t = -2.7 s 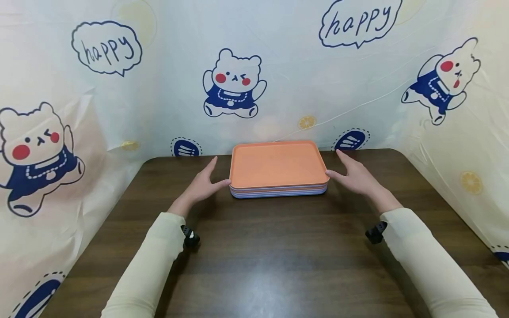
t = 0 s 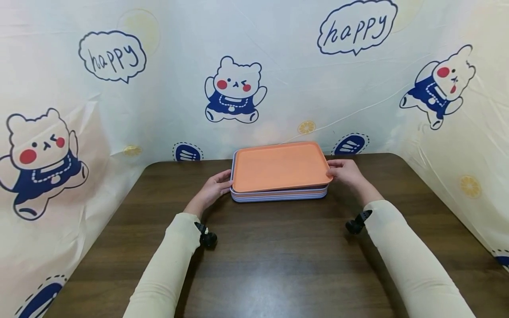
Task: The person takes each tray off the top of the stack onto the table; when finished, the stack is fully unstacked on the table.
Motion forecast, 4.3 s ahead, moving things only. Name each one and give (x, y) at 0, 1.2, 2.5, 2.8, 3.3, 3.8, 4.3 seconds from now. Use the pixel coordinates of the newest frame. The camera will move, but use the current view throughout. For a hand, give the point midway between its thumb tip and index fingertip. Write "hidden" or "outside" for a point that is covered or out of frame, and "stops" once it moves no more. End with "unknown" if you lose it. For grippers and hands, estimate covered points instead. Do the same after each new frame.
orange plastic tray: (282, 167) (289, 170) (291, 210) (290, 224) (287, 236) stops
right hand: (319, 168) (328, 171) (342, 213) (343, 227) (336, 237) (337, 241) (337, 243)

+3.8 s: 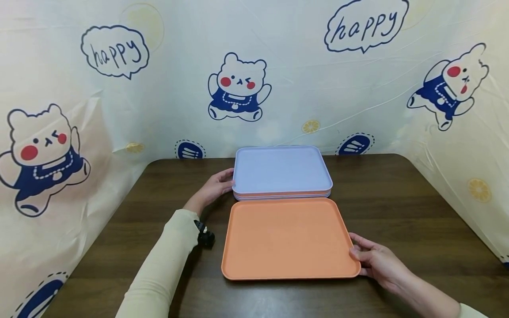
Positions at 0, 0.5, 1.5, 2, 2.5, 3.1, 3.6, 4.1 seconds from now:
right hand: (341, 243) (341, 245) (340, 249) (342, 232) (336, 188) (324, 174) stops

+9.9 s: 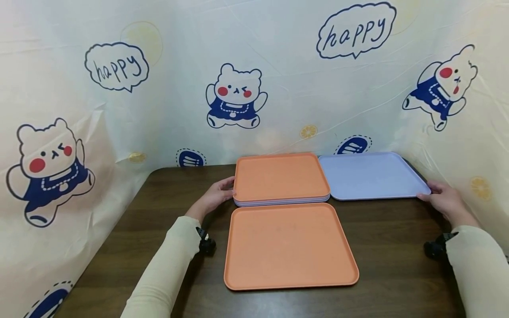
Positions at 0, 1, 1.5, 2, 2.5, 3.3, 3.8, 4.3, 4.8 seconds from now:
right hand: (418, 187) (413, 179) (381, 174) (352, 172) (326, 175) (317, 183) (316, 182) (317, 182) (319, 178)

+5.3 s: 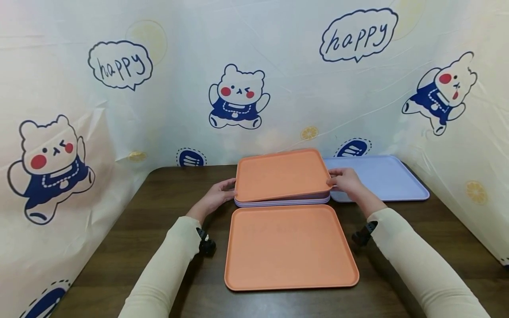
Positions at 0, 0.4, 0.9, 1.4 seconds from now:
orange plastic tray: (282, 174) (283, 174) (286, 173) (299, 175)
right hand: (320, 176) (320, 173) (324, 173) (338, 175)

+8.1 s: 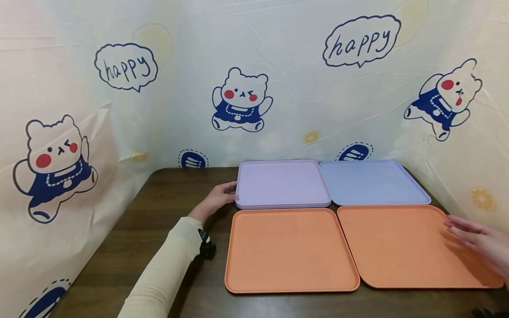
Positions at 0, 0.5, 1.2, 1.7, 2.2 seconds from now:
right hand: (433, 219) (403, 206) (359, 187) (338, 180) (323, 185)

